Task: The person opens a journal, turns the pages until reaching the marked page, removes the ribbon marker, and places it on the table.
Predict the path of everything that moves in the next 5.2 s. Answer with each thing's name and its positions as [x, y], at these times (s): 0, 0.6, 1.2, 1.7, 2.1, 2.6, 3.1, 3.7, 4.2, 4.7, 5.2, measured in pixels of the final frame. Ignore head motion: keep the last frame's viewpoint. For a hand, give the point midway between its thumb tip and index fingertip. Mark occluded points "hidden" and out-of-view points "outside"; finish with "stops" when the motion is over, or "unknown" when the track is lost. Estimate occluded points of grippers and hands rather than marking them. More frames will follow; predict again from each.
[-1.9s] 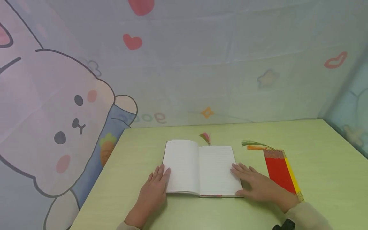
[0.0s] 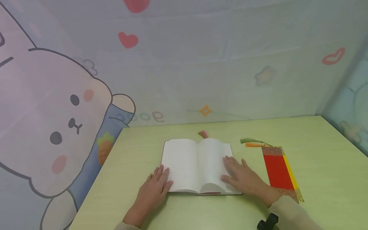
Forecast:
right hand: [219, 164] [213, 163] [204, 165] [197, 168] [192, 174] [187, 179] [183, 180] [180, 181] [183, 180] [196, 175] [211, 170]

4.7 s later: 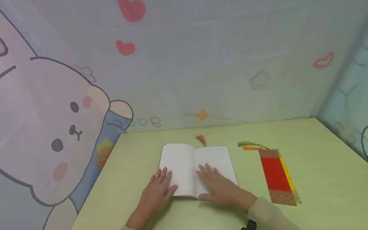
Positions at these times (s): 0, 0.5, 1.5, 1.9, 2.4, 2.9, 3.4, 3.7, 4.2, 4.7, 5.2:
right hand: [195, 179] [209, 173] [227, 175] [227, 177] [224, 169] [218, 165] [212, 164] [206, 165] [199, 172] [190, 181] [184, 183]

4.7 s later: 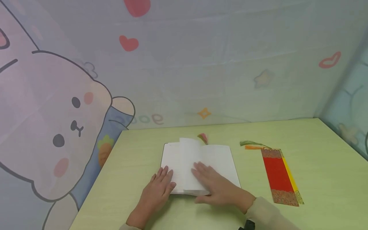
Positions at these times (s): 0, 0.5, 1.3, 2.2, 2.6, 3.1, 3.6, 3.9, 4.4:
right hand: [192, 179] [186, 182] [179, 181] [194, 176] [205, 170] [215, 168] [226, 168] [229, 171] [228, 174]

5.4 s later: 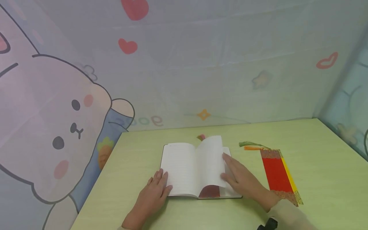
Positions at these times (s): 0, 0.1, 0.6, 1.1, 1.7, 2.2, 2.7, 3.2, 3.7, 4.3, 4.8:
red bookmark with pink tassel: [210, 191] [210, 191] [210, 191] [210, 191] [210, 191] [210, 191] [210, 191] [210, 191] [210, 191] [208, 171] [207, 170]
right hand: [218, 162] [218, 160] [208, 160] [194, 166] [186, 175] [181, 179] [178, 181] [181, 180] [191, 174] [206, 167] [207, 169]

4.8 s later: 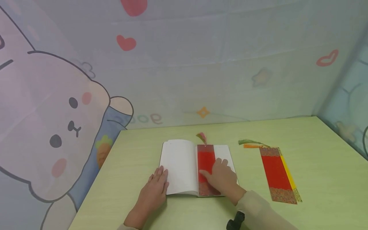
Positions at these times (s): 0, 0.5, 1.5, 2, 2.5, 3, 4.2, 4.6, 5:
red bookmark with pink tassel: [207, 169] [207, 169] [207, 168] [214, 166] [227, 165] [239, 166] [269, 169] [274, 173] [275, 174]
right hand: [206, 167] [206, 168] [209, 160] [217, 158] [229, 158] [239, 158] [269, 161] [275, 165] [272, 165]

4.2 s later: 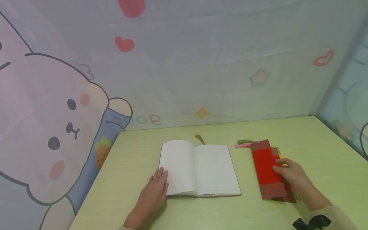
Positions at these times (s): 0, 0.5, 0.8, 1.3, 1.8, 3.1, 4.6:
red bookmark with pink tassel: [268, 169] [273, 172] stops
right hand: [268, 161] [274, 164] [271, 165] [244, 163] [228, 173] [222, 171] [191, 180]

